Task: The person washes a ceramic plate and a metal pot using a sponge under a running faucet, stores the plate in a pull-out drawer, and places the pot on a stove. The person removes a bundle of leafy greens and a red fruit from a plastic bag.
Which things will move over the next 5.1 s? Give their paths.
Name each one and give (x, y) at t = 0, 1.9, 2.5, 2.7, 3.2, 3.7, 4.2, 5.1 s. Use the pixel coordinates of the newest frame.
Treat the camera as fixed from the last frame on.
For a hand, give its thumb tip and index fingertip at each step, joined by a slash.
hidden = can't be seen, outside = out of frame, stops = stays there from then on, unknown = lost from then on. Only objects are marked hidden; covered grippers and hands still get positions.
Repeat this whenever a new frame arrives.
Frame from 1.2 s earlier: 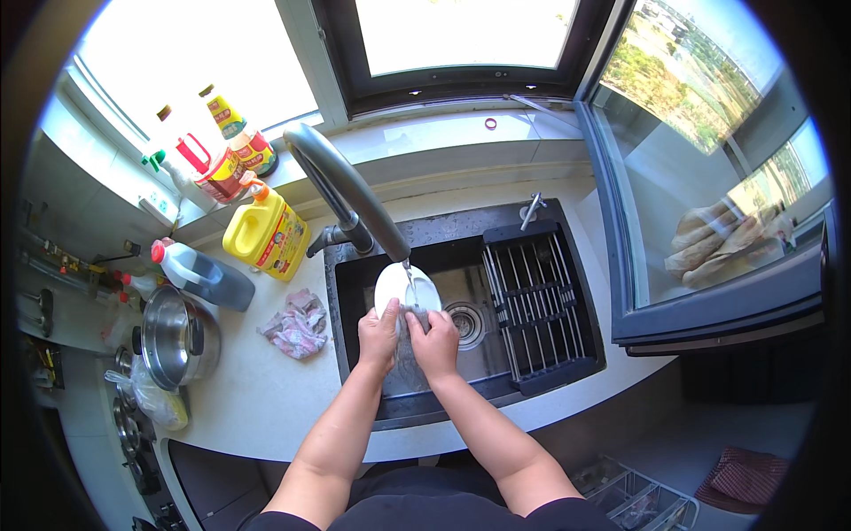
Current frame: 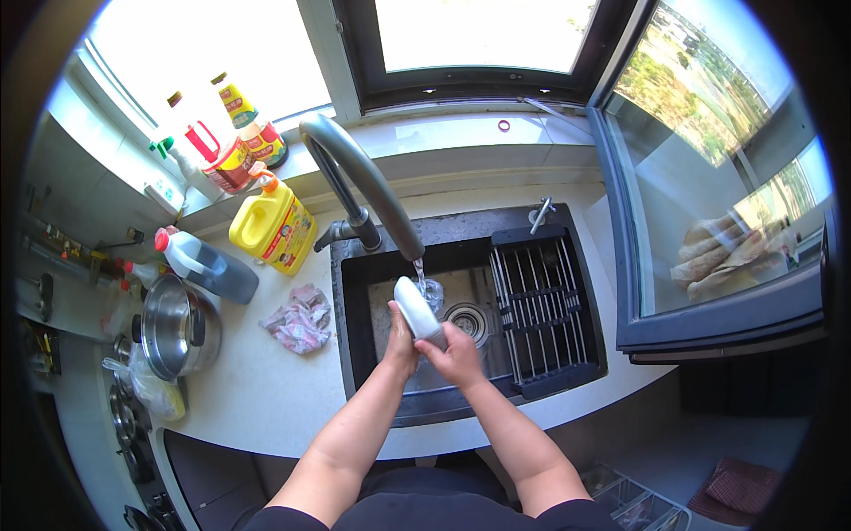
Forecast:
white ceramic plate: (418, 312) (422, 338) (416, 316) (414, 312) (417, 309) (399, 316) (395, 324) (425, 326)
gray dish sponge: (436, 337) (415, 297) (444, 319) (426, 346) (456, 298) (450, 345) (415, 302) (471, 302)
left hand: (389, 302)/(418, 301) (403, 323)/(410, 316) (383, 314)/(386, 302) (386, 317)/(387, 307) (388, 305)/(392, 304) (369, 321)/(372, 315) (369, 327)/(372, 320) (390, 320)/(397, 321)
right hand: (418, 344)/(432, 336) (428, 308)/(423, 294) (443, 315)/(446, 325) (428, 333)/(427, 347) (457, 296)/(464, 292) (453, 339)/(457, 316) (409, 305)/(411, 288) (476, 283)/(471, 300)

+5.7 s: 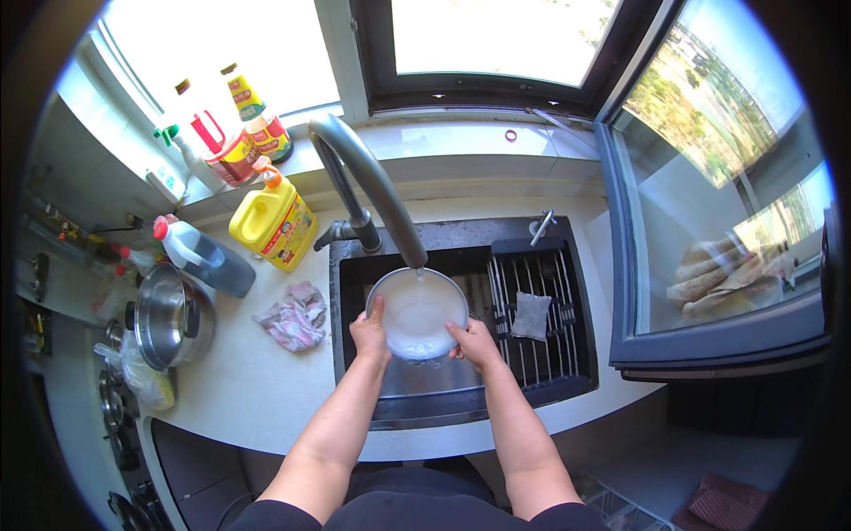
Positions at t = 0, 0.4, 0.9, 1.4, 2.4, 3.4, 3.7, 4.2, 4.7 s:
white ceramic plate: (418, 313) (413, 315) (428, 307) (412, 342) (432, 319) (428, 310) (418, 325) (429, 315) (432, 322)
left hand: (380, 295)/(387, 304) (380, 301)/(394, 307) (426, 322)/(426, 315) (390, 337)/(393, 337) (402, 314)/(397, 305) (417, 298)/(419, 307) (394, 342)/(390, 325) (358, 278)/(333, 262) (357, 277)/(341, 256)
right hand: (444, 323)/(444, 326) (439, 334)/(441, 320) (433, 339)/(443, 312) (427, 304)/(434, 321) (454, 306)/(449, 308) (420, 341)/(421, 341) (454, 344)/(474, 329) (456, 335)/(453, 335) (464, 343)/(466, 326)

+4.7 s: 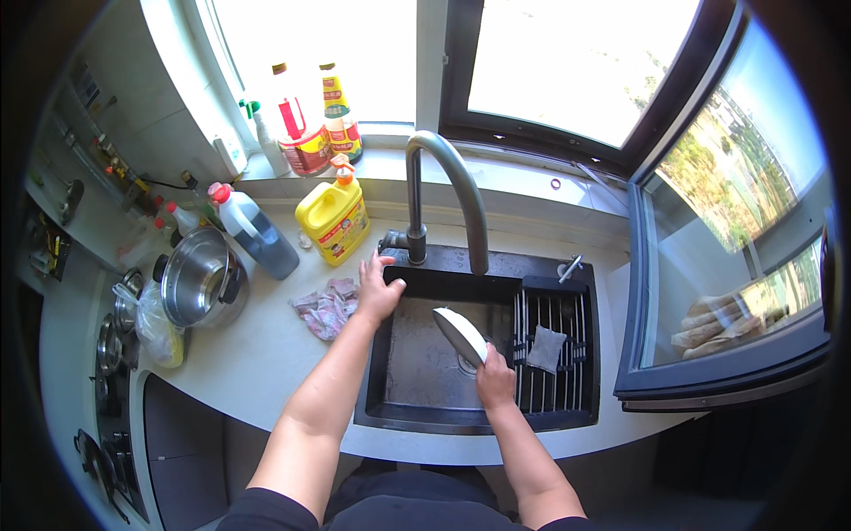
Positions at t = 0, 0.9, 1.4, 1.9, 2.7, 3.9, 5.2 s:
white ceramic plate: (460, 336) (428, 346) (358, 347) (272, 377) (268, 380) (268, 380) (219, 435)
pull-out dish drawer: hidden hidden hidden hidden hidden (240, 436) (236, 453)
left hand: (400, 283)/(389, 261) (394, 343)/(393, 336) (318, 354)/(312, 346) (254, 385)/(256, 387) (184, 384)/(200, 384) (179, 429)/(203, 438) (196, 457)/(169, 434)
right hand: (484, 361)/(488, 346) (475, 353)/(476, 339) (384, 376)/(385, 379) (292, 400)/(293, 404) (291, 439)/(284, 435) (270, 465)/(268, 467) (240, 460)/(253, 453)

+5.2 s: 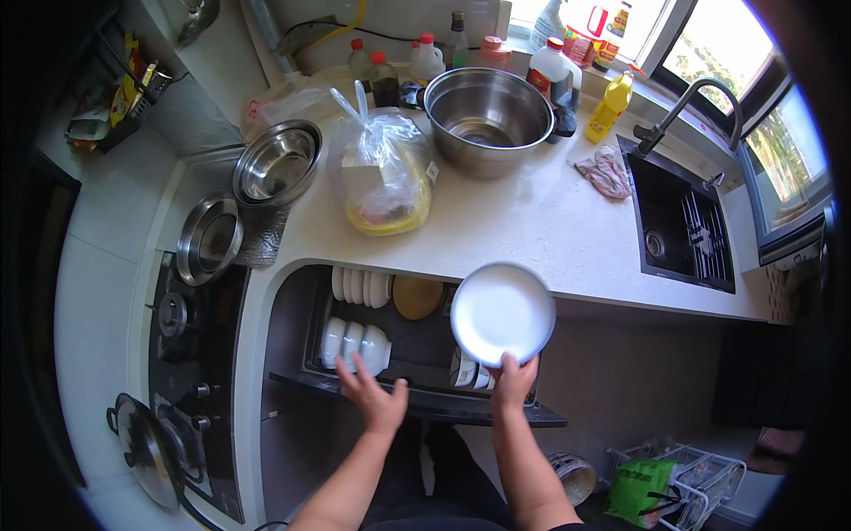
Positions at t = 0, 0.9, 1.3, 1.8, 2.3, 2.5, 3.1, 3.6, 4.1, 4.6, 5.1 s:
white ceramic plate: (503, 315) (395, 302) (398, 298) (392, 293) (390, 290) (390, 290) (390, 290) hidden hidden hidden hidden
pull-out dish drawer: (418, 376) (418, 376) (418, 376) (418, 376) (418, 376) (418, 376) (422, 366) (435, 300) (440, 292) (431, 287) hidden
left hand: (398, 382)/(355, 353) (402, 329)/(396, 332) (403, 316)/(399, 314) (398, 297)/(392, 289) (389, 335)/(376, 320) (343, 388)/(330, 379) (352, 375)/(355, 378) (348, 285)/(357, 287) (330, 263)/(356, 267) (334, 252)/(360, 249) (308, 245)/(302, 255)
right hand: (505, 355)/(519, 341) (435, 308)/(455, 303) (432, 305)/(449, 297) (417, 284)/(427, 279) (411, 288)/(426, 275) (431, 367)/(443, 357) (481, 399)/(483, 399) (493, 319)/(488, 313) (497, 301)/(497, 295) (505, 289)/(503, 278) (420, 280)/(427, 273)

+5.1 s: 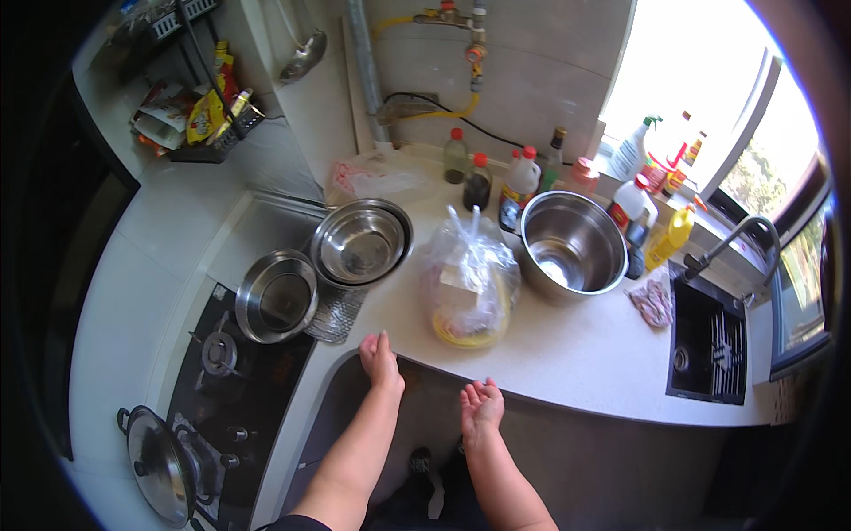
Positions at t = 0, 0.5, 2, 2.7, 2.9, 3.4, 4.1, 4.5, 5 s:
gray dish sponge: (722, 356) (722, 356) (722, 356) (722, 356) (722, 356) (722, 356) (707, 330) (688, 362) (696, 345)
steel pot lid with black knob: (277, 296) (277, 296) (676, 356) (735, 340) (729, 337) (707, 337) stops
left hand: (382, 331)/(371, 334) (375, 268)/(384, 273) (625, 390)/(621, 376) (691, 303)/(697, 275) (676, 279)/(678, 257) (687, 354)/(678, 340) (692, 364)/(683, 350) (693, 348)/(682, 345) (691, 354)/(681, 345)
right hand: (483, 385)/(487, 377) (427, 340)/(429, 331) (659, 405)/(667, 390) (717, 376)/(723, 370) (714, 371)/(719, 366) (710, 359)/(706, 355) (710, 341)/(710, 329) (687, 371)/(683, 365) (696, 348)/(695, 343)

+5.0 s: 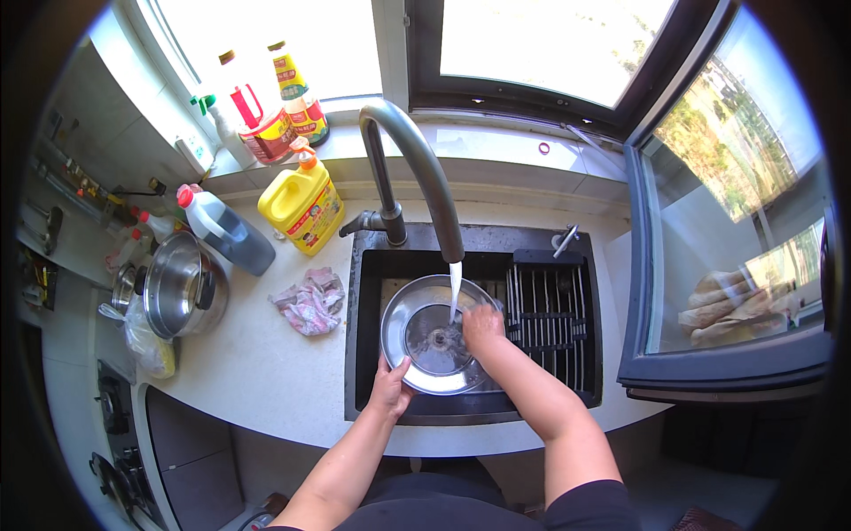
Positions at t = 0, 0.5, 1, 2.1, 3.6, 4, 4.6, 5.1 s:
gray dish sponge: (465, 325) (398, 350) (394, 340) (399, 333) (463, 323) (426, 308) (464, 332) (442, 284)
steel pot lid with black knob: (441, 335) (452, 348) (444, 337) (438, 325) (432, 350) (427, 337) (425, 313) (432, 332)
left hand: (409, 358)/(400, 342) (403, 361)/(405, 353) (399, 354)/(398, 340) (395, 349)/(391, 333) (404, 332)/(397, 338) (409, 314)/(406, 340) (378, 308)/(398, 310) (413, 302)/(424, 314)
right hand: (469, 329)/(470, 319) (403, 355)/(401, 341) (392, 350)/(393, 330) (400, 352)/(391, 337) (452, 344)/(453, 333) (415, 334)/(426, 309) (450, 340)/(467, 329) (430, 298)/(434, 276)

